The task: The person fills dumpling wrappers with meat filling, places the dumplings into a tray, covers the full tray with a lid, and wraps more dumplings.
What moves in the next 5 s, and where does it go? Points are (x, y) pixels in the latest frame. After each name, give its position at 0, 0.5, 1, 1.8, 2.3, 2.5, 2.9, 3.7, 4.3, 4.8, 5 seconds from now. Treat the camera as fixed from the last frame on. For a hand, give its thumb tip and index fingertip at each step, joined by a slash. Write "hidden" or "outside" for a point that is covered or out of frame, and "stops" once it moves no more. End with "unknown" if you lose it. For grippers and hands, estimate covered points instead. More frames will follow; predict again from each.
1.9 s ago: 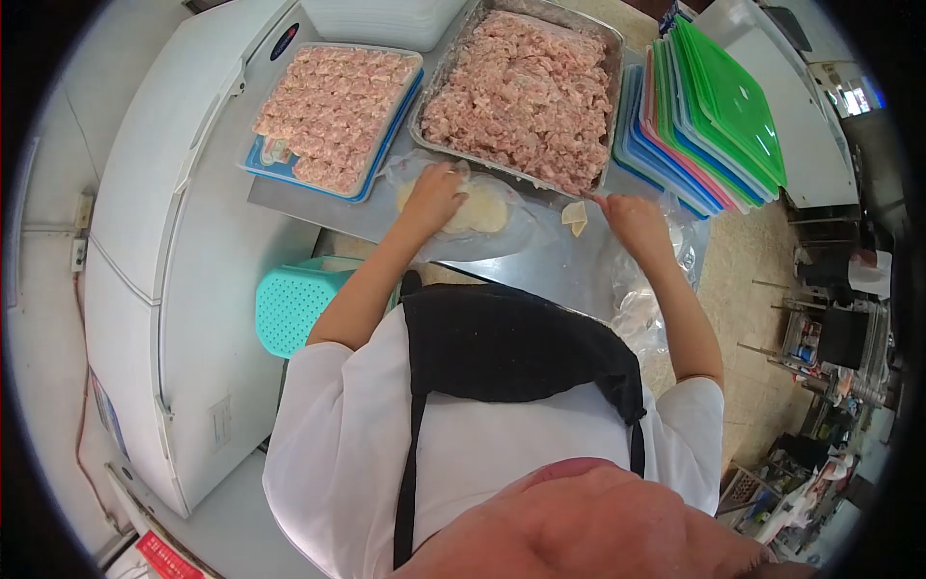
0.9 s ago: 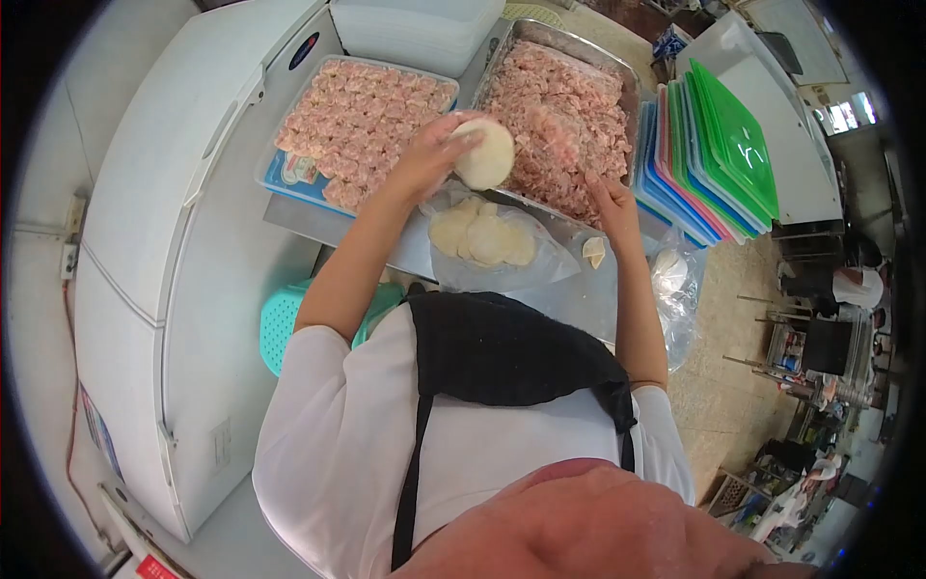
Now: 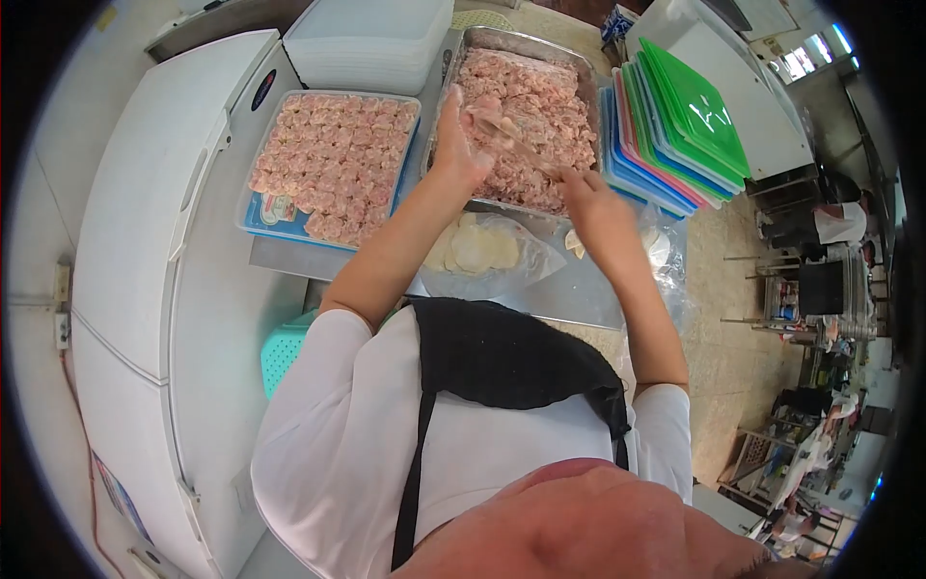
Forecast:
flat filling spatula: (532, 156) (585, 179) (567, 166) (546, 186) (469, 205) (489, 214) (504, 231) (572, 201) (599, 217) (589, 207) (588, 209)
round dumpling wrapper: (489, 127) (533, 135) (499, 145) (491, 166) (372, 172) (292, 187) (287, 217) (276, 216) hidden hidden hidden
round dumpling wrapper: hidden hidden hidden hidden hidden hidden hidden hidden (467, 233) (479, 213) (479, 208)
left hand: (448, 89)/(489, 97) (546, 160)/(547, 100) (514, 166)/(497, 143) (515, 193)/(507, 152) (392, 201)/(375, 150) (302, 212)/(295, 173) (286, 229)/(278, 201) (290, 221)/(290, 193) (481, 259)/(484, 239) (467, 210)/(468, 209) (466, 206)/(472, 208)
right hand: (562, 192)/(566, 179) (616, 192)/(602, 194) (594, 190)/(591, 175) (595, 202)/(590, 187) (491, 215)/(488, 198) (496, 224)/(486, 213) (513, 252)/(502, 247) (592, 218)/(596, 217) (619, 224)/(637, 229) (602, 209)/(612, 209) (603, 215)/(613, 216)

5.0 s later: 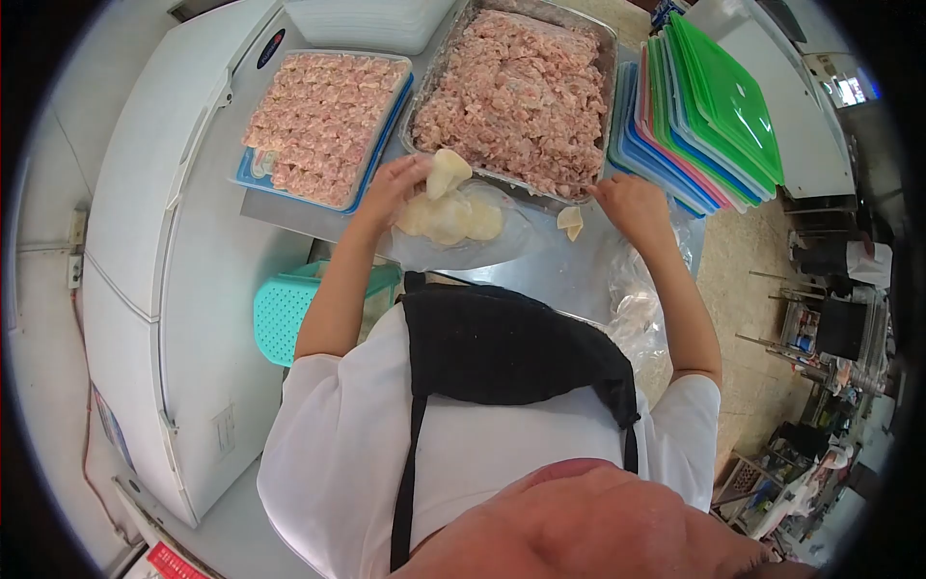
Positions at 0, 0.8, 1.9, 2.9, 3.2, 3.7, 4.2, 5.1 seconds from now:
flat filling spatula: (577, 185) (513, 141) (521, 122) (554, 99) (524, 112) (534, 136) (567, 121) (554, 129)
round dumpling wrapper: (447, 172) (447, 174) (480, 98) (497, 76) (492, 85) (485, 77) (489, 79) (504, 112)
left hand: (431, 169)/(441, 172) (434, 157)/(447, 158) (447, 68)/(478, 67) (518, 93)/(501, 43) (501, 114)/(508, 78) (499, 98)/(500, 31) (503, 101)/(502, 43) (519, 136)/(515, 93)
right hand: (593, 194)/(607, 197) (531, 152)/(537, 168) (558, 158)/(560, 142) (595, 138)/(583, 141) (565, 151)/(566, 138) (562, 158)/(559, 174) (588, 150)/(592, 146) (587, 159)/(588, 148)

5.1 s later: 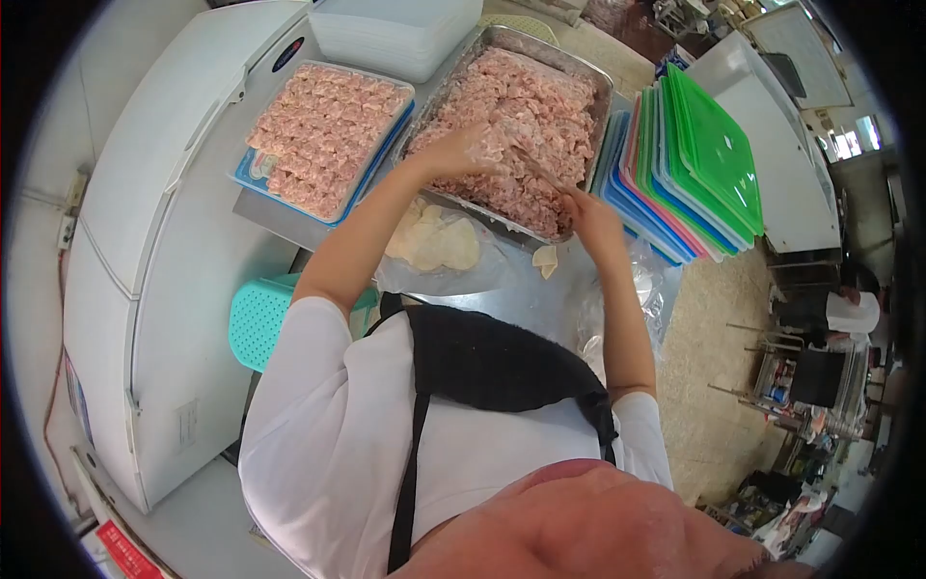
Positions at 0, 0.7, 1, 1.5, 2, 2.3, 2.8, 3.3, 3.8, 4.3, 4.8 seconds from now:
flat filling spatula: (538, 169) (524, 167) (577, 177) (484, 173) (395, 185) (439, 220) (438, 223) (488, 214) (571, 230) (543, 227) (513, 192)
round dumpling wrapper: (492, 148) (491, 148) (488, 153) (440, 148) (294, 139) (245, 159) (266, 161) (265, 157) hidden hidden hidden
round dumpling wrapper: hidden hidden hidden hidden hidden hidden hidden hidden hidden (452, 247) (429, 239)
left hand: (503, 172)/(505, 131) (508, 177)/(493, 147) (509, 181)/(517, 117) (456, 181)/(465, 138) (299, 161)/(303, 121) (246, 173)/(242, 143) (276, 162)/(269, 133) (273, 163)/(274, 136) (316, 156)/(317, 134) (454, 262)/(459, 246) (442, 237)/(443, 227)
right hand: (566, 200)/(568, 190) (556, 206)/(559, 192) (605, 208)/(601, 198) (528, 211)/(535, 192) (408, 202)/(415, 190) (444, 249)/(449, 240) (441, 259)/(444, 250) (492, 242)/(496, 243) (594, 235)/(609, 241) (558, 232)/(569, 243) (529, 197)/(542, 205)

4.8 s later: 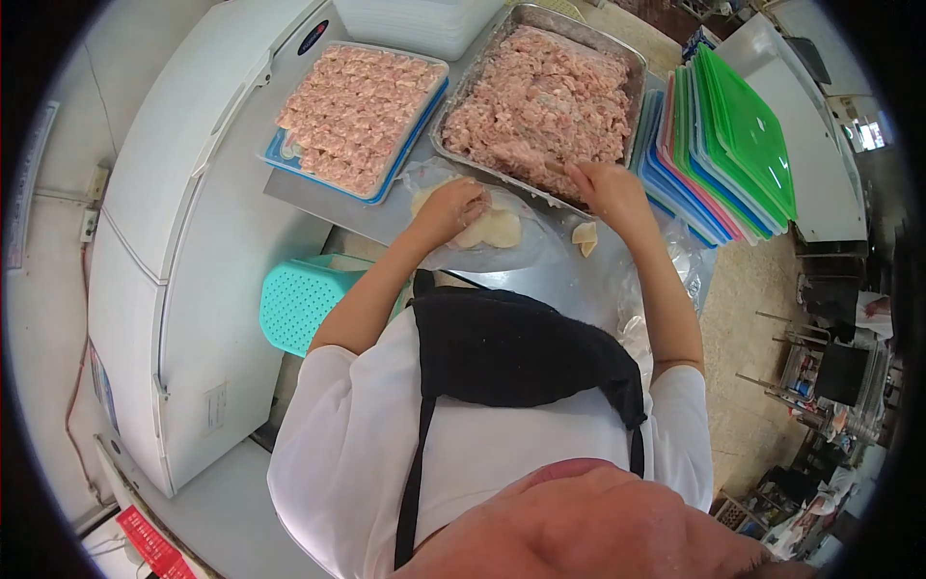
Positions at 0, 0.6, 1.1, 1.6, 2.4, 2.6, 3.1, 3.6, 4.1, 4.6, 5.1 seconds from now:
flat filling spatula: (556, 166) (502, 148) (538, 128) (538, 128) (567, 140) (561, 143) (568, 123) (544, 141) (598, 156) (564, 159) (516, 171)
round dumpling wrapper: (470, 214) (428, 149) (495, 101) (507, 103) (537, 113) (524, 116) (505, 90) (494, 110) (508, 114) (514, 133) (407, 130)
left hand: (483, 212)/(485, 202) (420, 139)/(429, 125) (462, 69)/(498, 74) (458, 66)/(503, 75) (514, 70)/(547, 76) (496, 68)/(529, 85) (516, 107)/(511, 50) (507, 133)/(517, 104) (524, 140)/(537, 80) (526, 164)/(527, 127) (422, 163)/(430, 118)
right hand: (573, 171)/(585, 180) (524, 156)/(527, 166) (548, 158)/(551, 141) (563, 172)/(566, 157) (612, 177)/(606, 162) (607, 178)/(608, 162) (599, 150)/(584, 160) (576, 164)/(578, 150) (624, 191)/(624, 187) (604, 193)/(606, 176) (544, 191)/(547, 176)

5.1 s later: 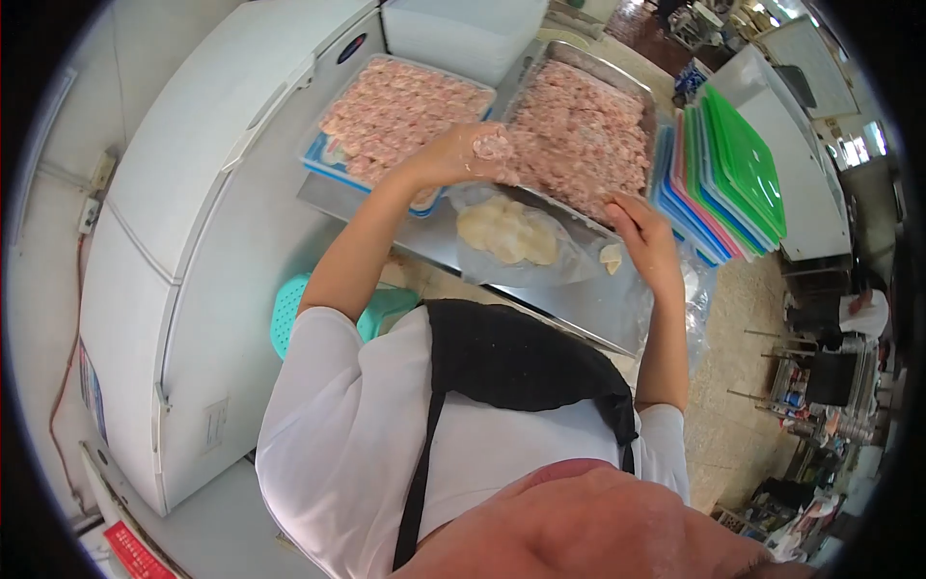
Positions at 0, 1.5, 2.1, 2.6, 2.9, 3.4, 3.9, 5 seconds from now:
flat filling spatula: (587, 193) (638, 227) (670, 209) (642, 231) (638, 224) (608, 221) (612, 215) (639, 153)
round dumpling wrapper: (491, 146) (346, 156) hidden hidden hidden hidden hidden hidden
round dumpling wrapper: hidden hidden (523, 227) (530, 202) (532, 208) (495, 166) (539, 148) (578, 152)
left hand: (504, 177)/(510, 139) (358, 159)/(363, 131) (526, 240)/(525, 228) (526, 206)/(524, 197) (523, 210)/(527, 195) (490, 150)/(499, 147) (537, 136)/(541, 136) (549, 102)/(588, 121)
right hand: (613, 210)/(611, 198) (656, 235)/(665, 244) (685, 222)/(685, 224) (661, 238)/(661, 239) (655, 233)/(657, 235) (626, 226)/(636, 241) (623, 219)/(626, 232) (632, 172)/(631, 158)

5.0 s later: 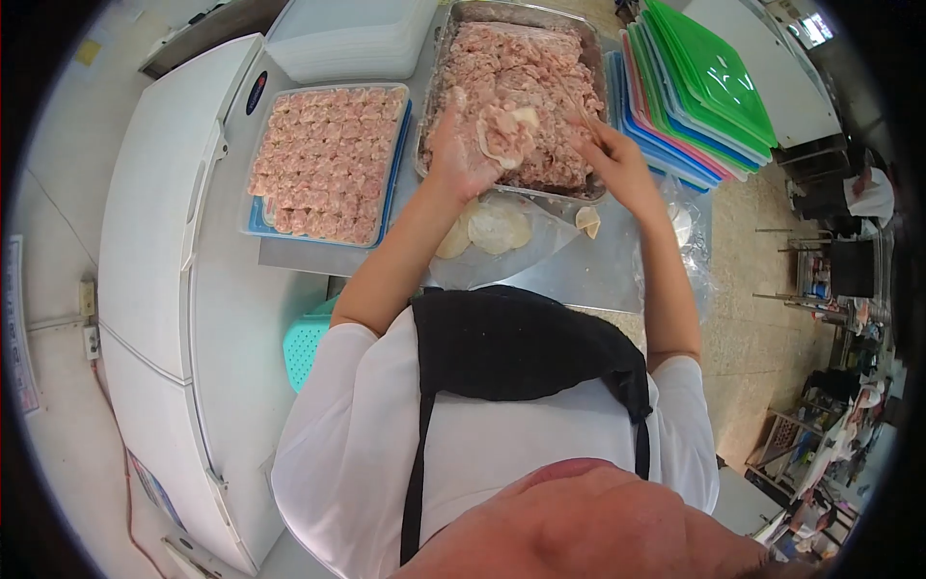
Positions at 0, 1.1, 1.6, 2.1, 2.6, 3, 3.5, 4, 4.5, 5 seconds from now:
flat filling spatula: (579, 114) (534, 153) (547, 162) (533, 146) (523, 154) (564, 134) (561, 164) (580, 159) (565, 154) (591, 161)
round dumpling wrapper: (505, 136) (492, 137) (478, 144) (484, 143) (473, 129) (485, 113) (521, 151) (505, 136) (502, 145) (507, 164)
left hand: (452, 91)/(507, 95) (473, 109)/(493, 103) (449, 120)/(478, 119) (445, 111)/(487, 116) (424, 99)/(473, 107) (493, 128)/(481, 79) (535, 182)/(543, 145) (522, 163)/(513, 111) (527, 164)/(513, 131) (534, 187)/(527, 140)
right hand: (575, 142)/(572, 121) (566, 192)/(570, 182) (579, 185)/(583, 178) (564, 171)/(568, 158) (568, 182)/(570, 171) (596, 159)/(592, 155) (599, 182)/(590, 170) (614, 173)/(610, 163) (611, 176)/(608, 163) (630, 184)/(622, 174)

